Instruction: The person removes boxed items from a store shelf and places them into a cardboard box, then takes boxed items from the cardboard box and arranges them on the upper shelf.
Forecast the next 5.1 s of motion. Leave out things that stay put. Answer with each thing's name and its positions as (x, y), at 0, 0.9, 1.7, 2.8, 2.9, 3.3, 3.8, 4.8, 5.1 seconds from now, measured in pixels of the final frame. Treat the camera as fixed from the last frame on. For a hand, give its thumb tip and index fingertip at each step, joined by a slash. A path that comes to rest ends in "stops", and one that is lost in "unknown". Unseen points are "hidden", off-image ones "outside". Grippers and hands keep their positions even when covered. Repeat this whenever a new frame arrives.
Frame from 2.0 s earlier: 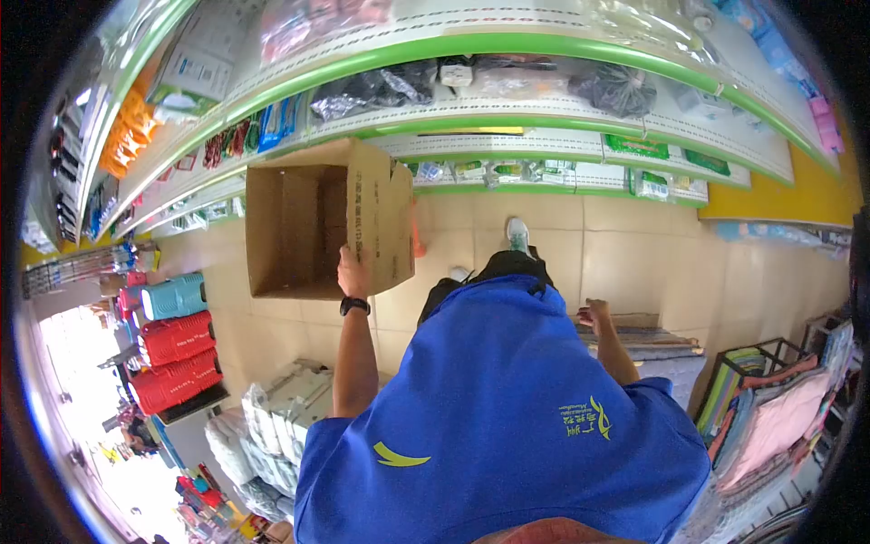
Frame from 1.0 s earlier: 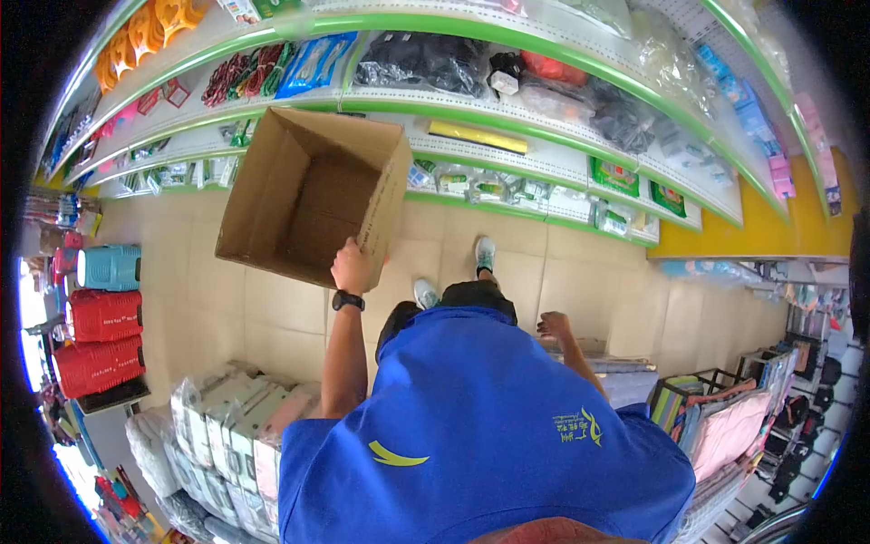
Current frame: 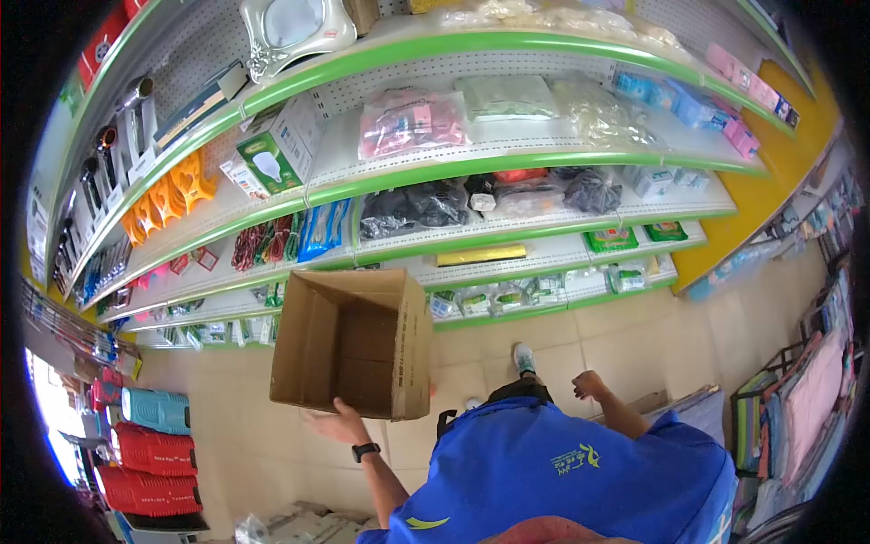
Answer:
open brown cardboard box: (353, 343) (346, 343) (338, 356) (342, 354) (339, 353) (336, 360) (335, 355) (315, 361) (301, 349)
left hand: (334, 401)/(309, 412) (323, 405)/(319, 414) (298, 409)/(306, 416) (298, 406)/(306, 415) (296, 400)/(306, 407) (300, 417)/(309, 428) (309, 410)/(317, 426) (293, 420)/(309, 428) (302, 379)/(275, 383)
right hand: (572, 382)/(572, 387) (567, 376)/(570, 383) (529, 356)/(532, 361) (531, 294)/(534, 295) (504, 234)/(505, 230) (471, 119)/(471, 109) (452, 135)/(450, 124) (445, 131)/(448, 121) (444, 133)/(450, 125)

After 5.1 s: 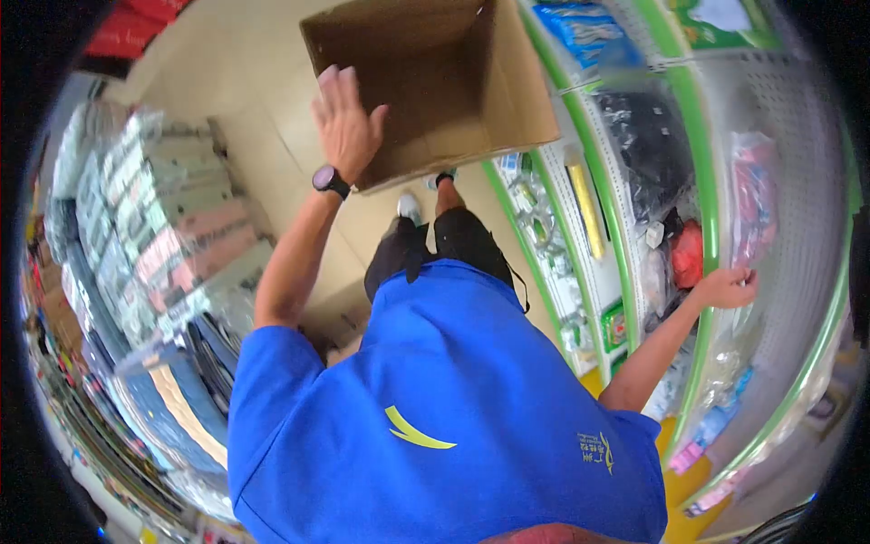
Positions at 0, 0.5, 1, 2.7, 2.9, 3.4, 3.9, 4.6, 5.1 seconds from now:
open brown cardboard box: (432, 84) (444, 142) hidden hidden (435, 110) (434, 88) (456, 109) (459, 130) (463, 130)
left hand: (383, 104)/(351, 71) (424, 175)/(409, 160) (428, 179)/(412, 164) unknown

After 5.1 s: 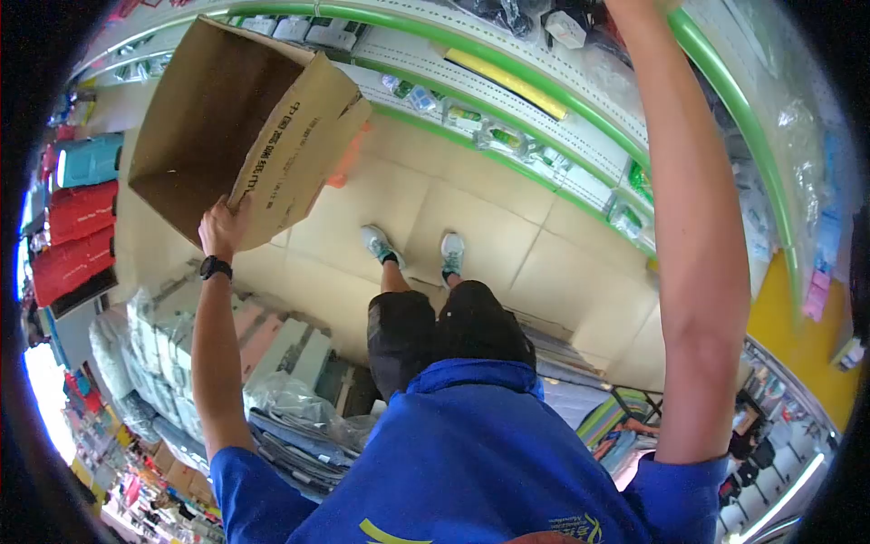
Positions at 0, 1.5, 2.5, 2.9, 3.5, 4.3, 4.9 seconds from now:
open brown cardboard box: (247, 133) (217, 126) (200, 134) (178, 140) (165, 132) (172, 120) (143, 110)
left hand: (245, 194)/(230, 203) (252, 177)/(246, 180) (235, 188)/(226, 187) (199, 196)/(191, 195) (198, 197)/(192, 196) (193, 185)/(187, 187) (161, 169)/(159, 174)

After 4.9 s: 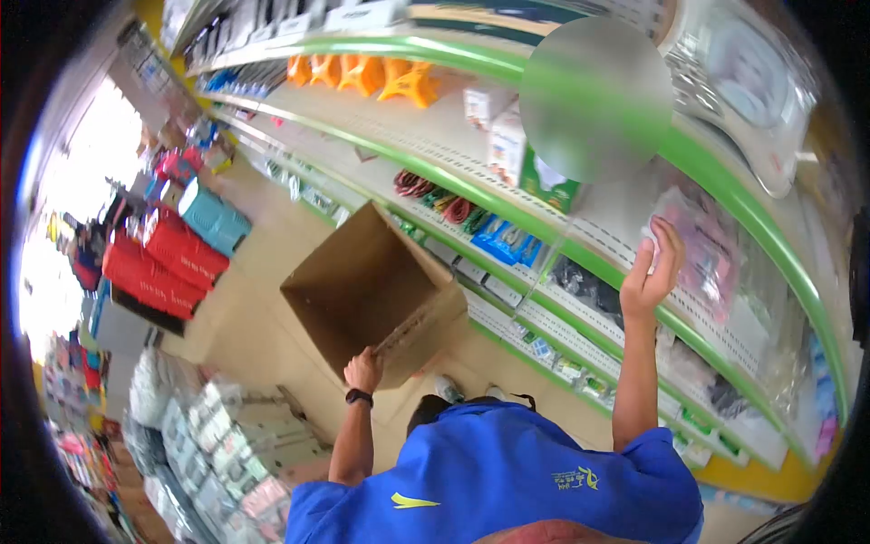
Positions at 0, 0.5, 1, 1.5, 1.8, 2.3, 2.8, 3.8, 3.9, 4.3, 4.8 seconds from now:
open brown cardboard box: (374, 292) (364, 278) (363, 268) (368, 272) (367, 273) (365, 270) (363, 270) (360, 272) (361, 272) (361, 273) (357, 264)
green and white light bulb box: (555, 180) (555, 180) (555, 180) (555, 180) (555, 180) (555, 180) (555, 180) (539, 155) (541, 160) (506, 187) (376, 271)
left hand: (382, 356)/(374, 355) (386, 327)/(381, 326) (383, 317)/(374, 317) (388, 317)/(377, 313) (387, 318)/(376, 314) (386, 317)/(375, 315) (383, 320)/(373, 316) (386, 321)/(372, 322) (386, 322)/(372, 321) (388, 321)/(371, 316) (351, 336)/(330, 263)
right hand: (649, 238)/(657, 223) (612, 206)/(620, 197) (609, 204)/(616, 197) (606, 212)/(612, 204) (603, 210)/(607, 202) (602, 211)/(605, 203) (599, 210)/(604, 204) (527, 183)/(573, 167) (527, 195)/(572, 162) (502, 232)/(552, 153) (390, 316)/(392, 219)

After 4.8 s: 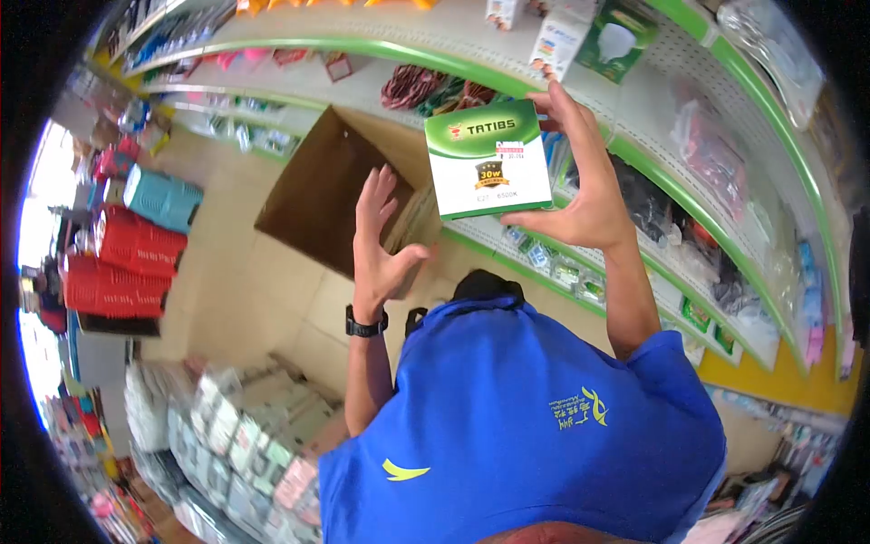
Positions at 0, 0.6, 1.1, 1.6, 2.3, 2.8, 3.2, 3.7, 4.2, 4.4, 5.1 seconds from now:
green and white light bulb box: (488, 159) (382, 216) (332, 212) (377, 208) (420, 202) (408, 198) stops
green and white light bulb box: (616, 41) (616, 41) (616, 41) (616, 41) (616, 41) (616, 41) (620, 39) (623, 36) (625, 52) (659, 64) (496, 166)
left hand: (437, 257)/(373, 170) (389, 238)/(326, 194) (344, 204)/(291, 206) (384, 198)/(346, 191) (406, 188)/(395, 192) (435, 192)/(418, 181) (430, 196)/(412, 184) (433, 201)/(416, 191) (437, 203)/(420, 194) (437, 200)/(416, 184) (489, 234)/(462, 112)
right hand: (511, 216)/(545, 85) (536, 142)/(544, 99) (629, 90)/(630, 83) (626, 89)/(620, 87) (623, 93)/(622, 95) (640, 44)/(667, 41) (626, 32)/(664, 21) (616, 67)/(652, 16) (630, 84)/(666, 37) (653, 95)/(698, 56) (515, 213)/(510, 101)

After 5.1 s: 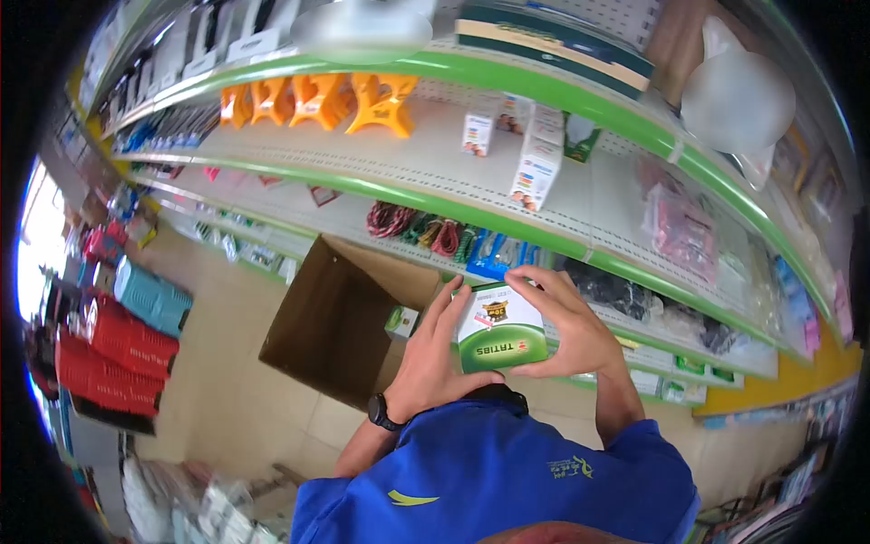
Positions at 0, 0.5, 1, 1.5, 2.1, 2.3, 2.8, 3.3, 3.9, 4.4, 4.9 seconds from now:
green and white light bulb box: (499, 328) (358, 324) (341, 318) (360, 316) (369, 308) (369, 308) (369, 308) (369, 308) (369, 308) hidden hidden
small white light bulb box: (533, 182) (533, 182) (533, 182) (533, 182) (533, 182) (533, 182) (533, 182) (525, 207) (547, 161) (554, 168) (544, 161)
left hand: (501, 389)/(467, 288) (366, 337)/(308, 314) (352, 328)/(316, 311) (373, 324)/(342, 322) (431, 327)/(412, 318) (431, 327)/(413, 319) (424, 326)/(406, 323) (528, 259)/(519, 214) (560, 178)/(541, 132) (583, 175)/(573, 133) (570, 178)/(555, 132)
right hand: (521, 371)/(510, 281) (632, 198)/(636, 189) (605, 201)/(606, 198) (602, 201)/(598, 207) (600, 201)/(611, 194) (601, 171)/(623, 157) (589, 127)/(613, 104) (583, 128)/(606, 105) (611, 112)/(636, 100) (604, 113)/(626, 103) (605, 110)/(624, 101)

